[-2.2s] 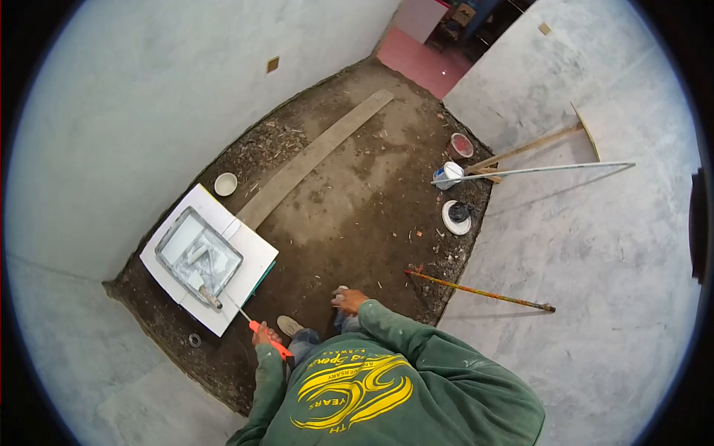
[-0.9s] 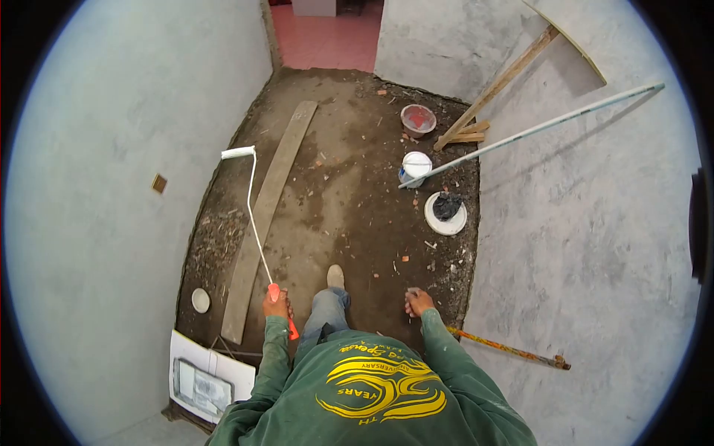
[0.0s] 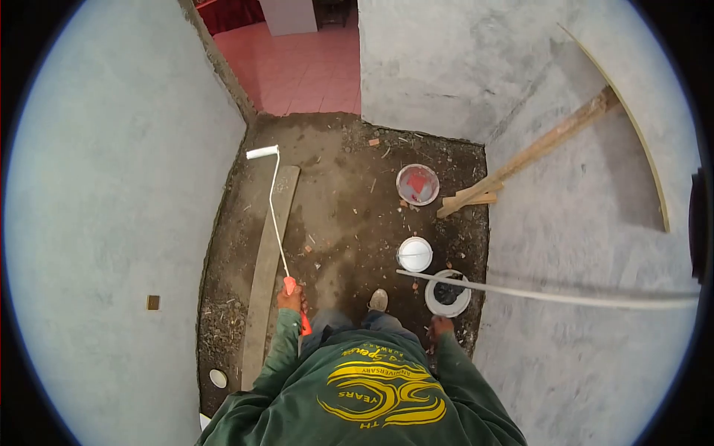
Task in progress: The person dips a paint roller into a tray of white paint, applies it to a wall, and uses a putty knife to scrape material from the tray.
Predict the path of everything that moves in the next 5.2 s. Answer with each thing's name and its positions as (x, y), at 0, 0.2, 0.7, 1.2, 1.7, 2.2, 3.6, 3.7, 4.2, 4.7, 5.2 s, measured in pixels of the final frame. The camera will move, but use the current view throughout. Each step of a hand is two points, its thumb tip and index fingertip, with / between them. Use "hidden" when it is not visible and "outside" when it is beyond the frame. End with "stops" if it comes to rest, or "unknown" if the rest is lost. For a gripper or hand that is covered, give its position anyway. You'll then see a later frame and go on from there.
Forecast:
paint roller with orange handle: (277, 232) (279, 204) (280, 153) (282, 154) (281, 175) (280, 178) (264, 196) (263, 196) (264, 205) (260, 207) (260, 209)
red bucket: (417, 185) (417, 185) (417, 185) (417, 185) (417, 186) (419, 191) (454, 170) (455, 171) (454, 168) (454, 169) (430, 166)
left hand: (299, 286)/(301, 286) (300, 250)/(302, 251) (299, 186)/(299, 187) (313, 182)/(314, 183) (315, 195)/(316, 196) (314, 197)/(316, 199) (302, 208)/(304, 211) (302, 208)/(304, 212) (302, 215)/(305, 219) (297, 218)/(301, 221) (294, 222)/(298, 226)
right hand: (428, 321)/(429, 317) (440, 264)/(440, 264) (421, 226)/(422, 228) (406, 181)/(408, 181) (403, 175)/(406, 169) (404, 176)/(405, 170) (460, 153)/(463, 158) (460, 156)/(463, 159) (450, 157)/(453, 159) (454, 156)/(458, 152) (438, 150)/(443, 154)

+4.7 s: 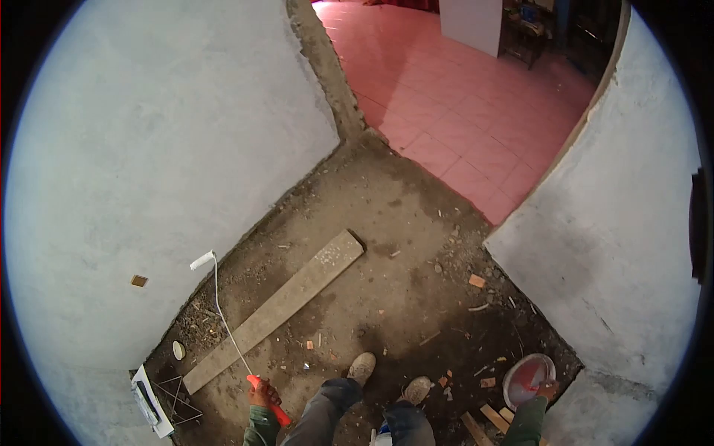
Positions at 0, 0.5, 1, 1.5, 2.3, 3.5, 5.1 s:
paint roller with orange handle: (229, 332) (225, 336) (217, 342) (178, 367) (135, 438) outside (127, 418)
red bucket: (529, 382) (502, 361) stops
left hand: (260, 379)/(264, 382) (253, 381)/(258, 386) (252, 388)/(254, 389) (218, 406)/(222, 408) outside outside (133, 438)/(135, 440)
right hand: (540, 381)/(549, 377) (528, 376)/(529, 380) (522, 371)/(525, 369) (518, 343)/(528, 334) (272, 342)/(283, 336) (165, 368)/(170, 365) (168, 409)/(170, 404)

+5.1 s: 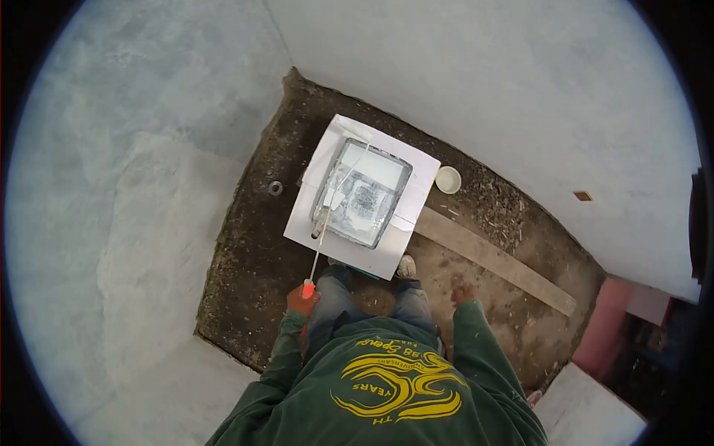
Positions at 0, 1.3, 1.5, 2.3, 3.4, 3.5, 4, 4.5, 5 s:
paint roller with orange handle: (324, 232) (461, 250) (477, 262) (454, 255) (445, 227) (443, 223) (432, 213) stops
left hand: (319, 294)/(311, 290) (418, 298)/(422, 289) (435, 308)/(439, 302) (297, 217)/(294, 222) (308, 207)/(302, 212) (309, 206)/(304, 211) (310, 208)/(306, 210) (308, 215)/(309, 208) (306, 217)/(308, 212)
right hand: (451, 294)/(452, 287) (395, 309)/(403, 292) (413, 317)/(420, 300) (405, 282)/(414, 282) (409, 250)/(416, 253) (409, 248)/(411, 250) (407, 240)/(405, 244) stops

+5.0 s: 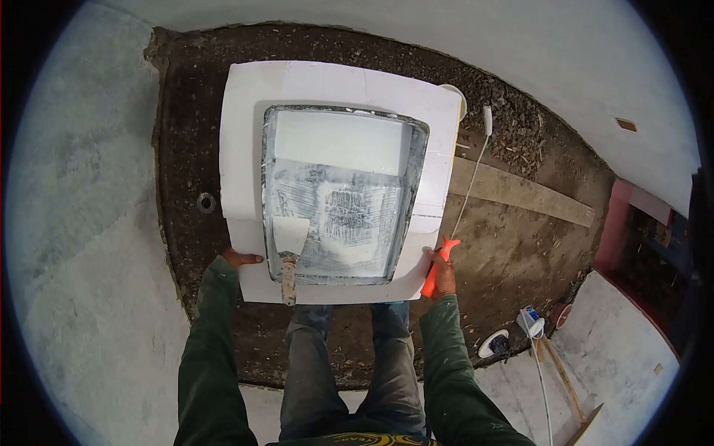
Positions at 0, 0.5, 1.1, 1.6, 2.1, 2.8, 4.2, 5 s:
paint roller with orange handle: (466, 195) (475, 196) (477, 199) (481, 208) (478, 214) (481, 214) (486, 207) (490, 207)
putty knife: (289, 256) (290, 258) (290, 259) (288, 254) (292, 251) (292, 250) (286, 254) (312, 246)
left hand: (260, 260)/(259, 244) (261, 263)/(258, 243) (261, 264)/(259, 244) (261, 256)/(261, 237) (262, 252)/(261, 232) (264, 253)/(263, 236) (258, 260)/(260, 239) (290, 246)/(294, 233)
right hand: (432, 252)/(429, 252) (431, 251)/(433, 253) (433, 252)/(435, 254) (435, 255)/(437, 254) (436, 255)/(435, 253) (438, 253)/(437, 252) (436, 263)/(437, 265) (444, 256)/(446, 254)

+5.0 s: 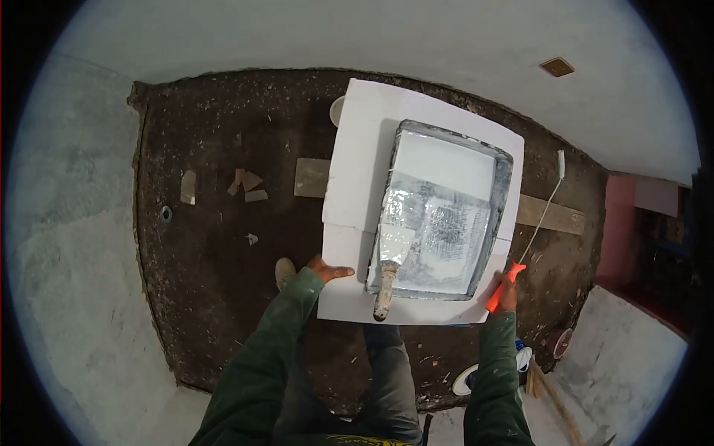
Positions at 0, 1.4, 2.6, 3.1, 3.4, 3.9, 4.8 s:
paint roller with orange handle: (538, 229) (535, 236) (543, 210) (547, 228) (539, 228) (296, 211) (256, 165)
gray paint tray: (440, 212) (434, 216) (438, 219) (429, 225) (386, 243) (195, 260) (209, 205)
putty knife: (389, 269) (385, 265) (390, 268) (381, 277) (339, 300) (183, 318) (195, 243)
folding stand with white board top: (418, 206) (422, 211) (401, 211) stops
left hand: (352, 270)/(351, 255) (351, 267)/(346, 260) (378, 244)/(371, 233) (367, 255)/(361, 246) (324, 277)/(313, 268) (177, 297)/(168, 289) (191, 233)/(187, 227)
right hand: (499, 274)/(498, 272) (498, 280)/(497, 278) (490, 255)/(496, 244) (486, 265)/(491, 252) (458, 284)/(465, 266) (244, 306)/(275, 279) (232, 215)/(242, 205)

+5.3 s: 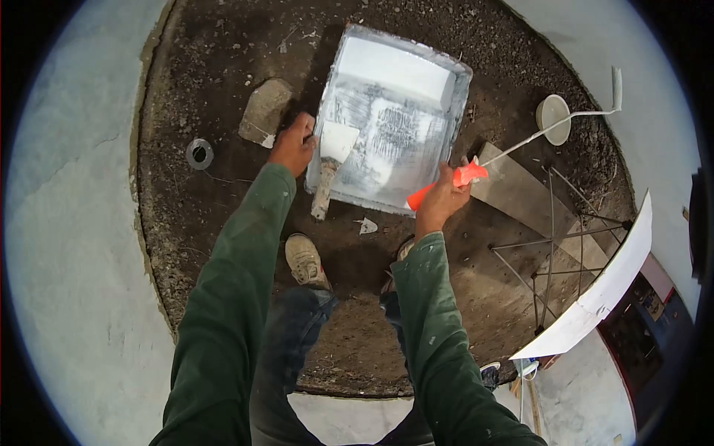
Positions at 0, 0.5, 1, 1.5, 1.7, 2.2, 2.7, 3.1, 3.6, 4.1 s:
paint roller with orange handle: (527, 140) (508, 108) (506, 118) (504, 127) (503, 129) (502, 131) (494, 118) (497, 117) (492, 115) (466, 101)
gray paint tray: (389, 119) (377, 110) (371, 111) (371, 114) (371, 115) (370, 117) (366, 117) (370, 114) (369, 118) (354, 125)
putty knife: (330, 166) (315, 143) (307, 141) (305, 142) (307, 144) (306, 143) (303, 142) (308, 144) (306, 147) (298, 163)
flat stone piece: (266, 111) (266, 111) (266, 111) (266, 111) (273, 105) (272, 135) (315, 190) hidden hidden hidden
left hand: (314, 140)/(312, 128) (303, 114)/(303, 104) (301, 117)/(297, 107) (283, 108)/(277, 93) (275, 109)/(271, 81) (270, 150)/(264, 119) (307, 195)/(301, 181) (293, 194)/(292, 181) (276, 165)/(279, 157) (275, 181)/(275, 181)
right hand: (445, 166)/(462, 160) (423, 155)/(441, 148) (420, 155)/(435, 153) (418, 159)/(427, 161) (420, 160)/(429, 161) (420, 161)/(431, 163) (414, 161)/(425, 161) (417, 160)/(428, 159) (412, 169)/(422, 167) (405, 172)/(414, 168)

